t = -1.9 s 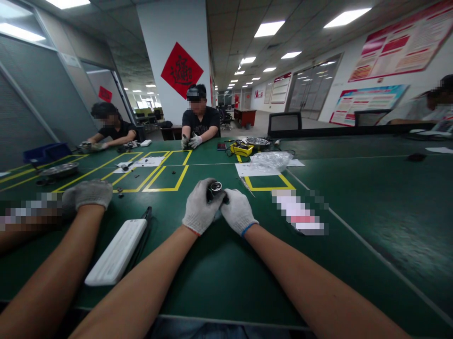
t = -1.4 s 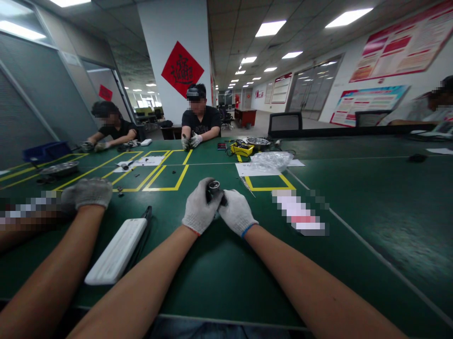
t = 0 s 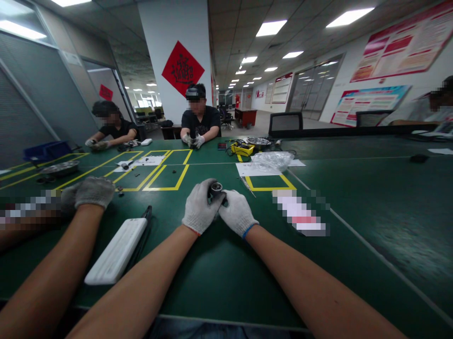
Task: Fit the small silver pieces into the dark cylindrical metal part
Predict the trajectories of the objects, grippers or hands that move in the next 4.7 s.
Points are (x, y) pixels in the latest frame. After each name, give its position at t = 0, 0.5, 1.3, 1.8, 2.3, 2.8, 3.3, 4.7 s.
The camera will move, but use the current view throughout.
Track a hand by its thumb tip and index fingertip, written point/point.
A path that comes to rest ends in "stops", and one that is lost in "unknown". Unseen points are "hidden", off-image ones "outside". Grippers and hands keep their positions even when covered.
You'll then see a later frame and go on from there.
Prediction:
left hand: (220, 194)/(215, 183) (218, 193)/(215, 183) (219, 193)/(215, 183) (218, 192)/(214, 183) (218, 192)/(214, 184) (218, 192)/(215, 183) (221, 194)/(217, 185) (217, 194)/(207, 173)

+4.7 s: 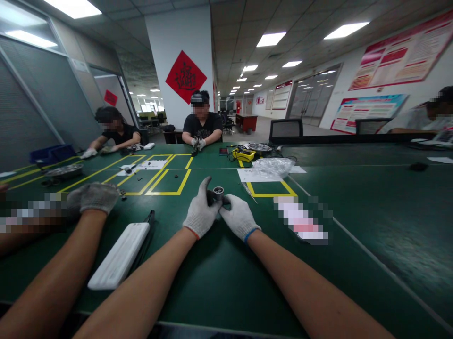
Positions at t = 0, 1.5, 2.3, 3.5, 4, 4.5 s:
left hand: (219, 200)/(210, 178) (218, 199)/(212, 181) (219, 200)/(218, 185) stops

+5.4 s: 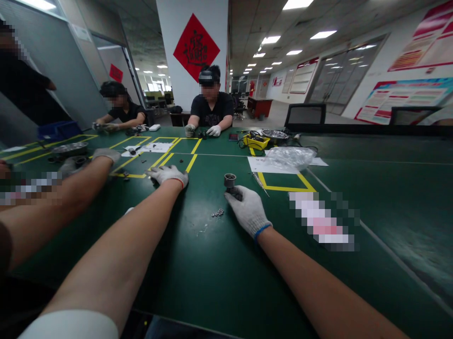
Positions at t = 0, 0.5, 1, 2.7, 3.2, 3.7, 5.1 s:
metal shaft with bearing: hidden hidden (211, 183) (202, 177) (202, 177) (202, 177) (221, 168)
left hand: (186, 174)/(172, 170) (188, 179)/(185, 176) (214, 188)/(210, 181) unknown

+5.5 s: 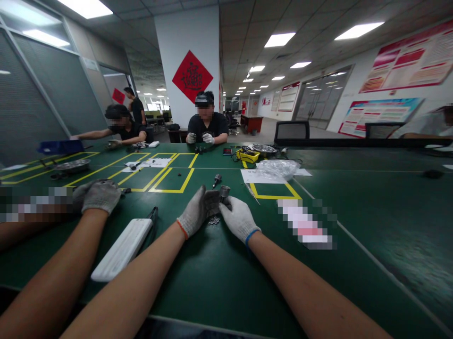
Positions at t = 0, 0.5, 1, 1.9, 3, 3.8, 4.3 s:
metal shaft with bearing: (217, 180) (217, 180) (217, 180) (207, 181) (204, 181) stops

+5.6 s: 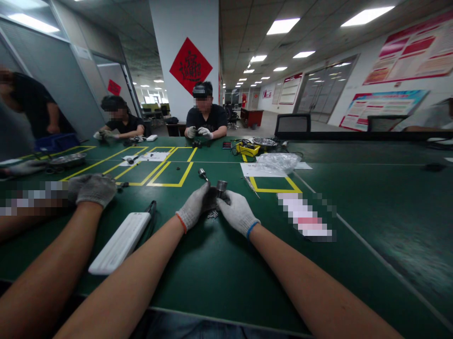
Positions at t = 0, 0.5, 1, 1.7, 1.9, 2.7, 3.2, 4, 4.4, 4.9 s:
dark cylindrical metal part: (222, 188) (221, 189) (221, 188) (224, 186) (223, 184) (213, 186) (205, 182) (189, 187) (191, 186) (193, 184)
left hand: (212, 180)/(222, 189) (212, 180)/(223, 189) (212, 180)/(223, 190) (218, 193)/(219, 191) (217, 194)/(219, 191) (219, 194)/(219, 192) (207, 188)/(208, 186) (184, 189)/(185, 189) (184, 186)/(186, 188) (192, 184)/(191, 182)

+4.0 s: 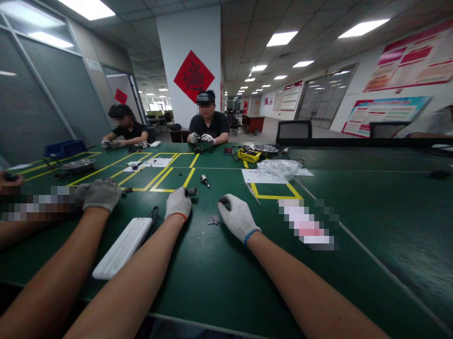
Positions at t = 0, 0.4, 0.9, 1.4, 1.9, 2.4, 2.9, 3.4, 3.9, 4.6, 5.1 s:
dark cylindrical metal part: (191, 193) (193, 192) (195, 190) (195, 189) (195, 190) (195, 190) (195, 190) (196, 190) (197, 189) (196, 181) (197, 178)
left hand: (186, 195)/(188, 194) (187, 192)/(188, 193) (194, 190)/(194, 188) (196, 190)/(194, 190) (195, 191)/(193, 191) (196, 191)/(194, 192) (196, 191)/(195, 192) (197, 192)/(195, 191) (197, 193)/(196, 189) (200, 192)/(198, 191) (199, 188)/(200, 185)

